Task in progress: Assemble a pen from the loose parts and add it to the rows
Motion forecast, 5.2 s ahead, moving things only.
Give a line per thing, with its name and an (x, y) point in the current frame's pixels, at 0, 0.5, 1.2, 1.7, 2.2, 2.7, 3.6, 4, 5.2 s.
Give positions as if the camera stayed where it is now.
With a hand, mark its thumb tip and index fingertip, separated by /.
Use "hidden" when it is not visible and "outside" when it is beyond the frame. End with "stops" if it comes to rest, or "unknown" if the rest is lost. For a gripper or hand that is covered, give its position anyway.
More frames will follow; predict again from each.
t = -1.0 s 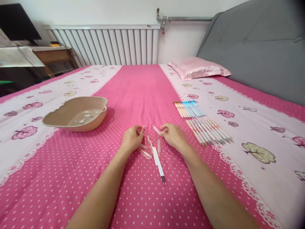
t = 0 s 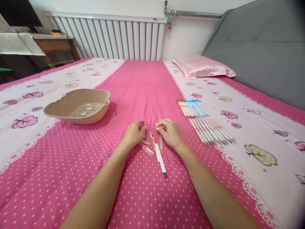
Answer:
white pen refill: (162, 162) (162, 162) (162, 162) (162, 162) (162, 162) (162, 162) (164, 158) (169, 131) (173, 127)
left hand: (146, 125)/(144, 122) (145, 126)/(144, 125) (136, 147)/(140, 138) (138, 139)/(142, 132) (136, 133)/(138, 135) (134, 130)/(136, 132) (132, 132)/(136, 132) (136, 133)/(138, 133) (157, 143)/(164, 146)
right hand: (158, 128)/(156, 128) (162, 129)/(162, 125) (162, 130)/(158, 127) (163, 130)/(159, 126) (164, 130)/(162, 129) (170, 138)/(169, 141) (163, 154)/(162, 148) (169, 127)/(169, 117) (173, 123)/(173, 109)

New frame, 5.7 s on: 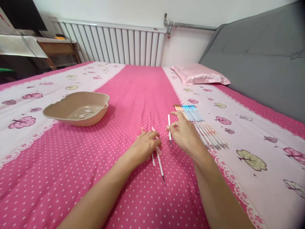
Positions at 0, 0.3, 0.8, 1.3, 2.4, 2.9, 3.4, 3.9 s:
white pen refill: (170, 130) (170, 126) (187, 106) (178, 109) (153, 120) (137, 114) stops
white pen refill: (160, 165) (160, 165) (160, 165) (160, 165) (160, 165) (160, 170) (152, 151) (152, 152)
translucent pink pen grip section: (159, 150) (159, 143) (161, 134) (161, 134) (153, 127) (138, 119) stops
left hand: (159, 147)/(159, 149) (161, 144)/(161, 144) (163, 137)/(164, 138) (164, 138)/(165, 137) (154, 127)/(157, 125) (140, 119)/(140, 117) stops
right hand: (170, 126)/(170, 113) (170, 123)/(173, 110) (188, 107)/(204, 86) (180, 110)/(194, 88) (165, 119)/(166, 100) (162, 163)/(159, 162) (157, 147)/(156, 146) (155, 135)/(148, 131)

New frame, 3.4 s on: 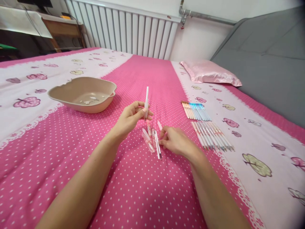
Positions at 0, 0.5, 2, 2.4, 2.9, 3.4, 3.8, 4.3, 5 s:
white pen refill: (146, 104) (144, 104) (165, 119) (169, 121) (170, 120) (169, 115) (169, 118) stops
translucent pink pen grip section: (146, 111) (144, 110) (162, 123) (165, 125) (166, 126) (166, 121) (166, 125) stops
pink patterned pen barrel: (149, 129) (149, 129) (196, 101) (199, 99) (194, 100) (176, 101) (177, 103) (176, 102) (173, 102)
left hand: (149, 110)/(149, 109) (147, 109)/(147, 108) (165, 124)/(165, 124) (169, 127)/(169, 128) (169, 128)/(170, 129) (168, 125)/(169, 124) (166, 125)/(169, 128) (169, 127)/(169, 128) (170, 128)/(169, 127)
right hand: (162, 141)/(161, 139) (162, 128)/(154, 124) (199, 97)/(194, 99) (200, 96)/(196, 97) (193, 98)/(189, 96) (170, 109)/(170, 102) (173, 111)/(168, 103) (172, 111)/(168, 107) (171, 113)/(168, 103)

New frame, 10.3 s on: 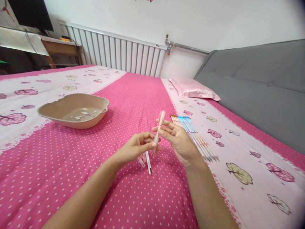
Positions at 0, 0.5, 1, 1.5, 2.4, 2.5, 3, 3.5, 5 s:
white pen refill: (157, 135) (157, 137) (155, 138) (155, 138) (142, 130) (142, 129) (142, 134) (141, 136) hidden
translucent pink pen grip section: (155, 143) (156, 145) (155, 146) (154, 146) (144, 135) (145, 135) (146, 140) (145, 141) hidden
pink patterned pen barrel: (161, 122) (159, 123) (157, 124) (155, 125) (137, 119) (136, 119) (133, 126) (134, 127) hidden
left hand: (158, 145)/(160, 143) (160, 148)/(162, 147) (161, 153)/(158, 149) (161, 152)/(155, 150) (154, 136)/(145, 136) (154, 136)/(145, 137) (140, 123)/(139, 130) (137, 122)/(136, 129) (141, 130)/(137, 136)
right hand: (158, 130)/(158, 121) (156, 133)/(155, 124) (154, 135)/(154, 127) (153, 137)/(154, 127) (147, 143)/(149, 132) (146, 144)/(148, 136) (147, 148)/(149, 142) (145, 147)/(146, 142) (190, 148)/(187, 144)

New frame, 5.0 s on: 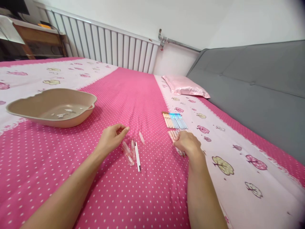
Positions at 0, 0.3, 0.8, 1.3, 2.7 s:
left hand: (130, 129)/(126, 134) (130, 129)/(126, 135) (129, 129)/(126, 135) (128, 128)/(125, 133) (101, 180)/(98, 160)
right hand: (179, 145)/(177, 141) (179, 146)/(175, 142) (179, 147)/(178, 142) (168, 134)/(169, 134) (147, 154)/(154, 143)

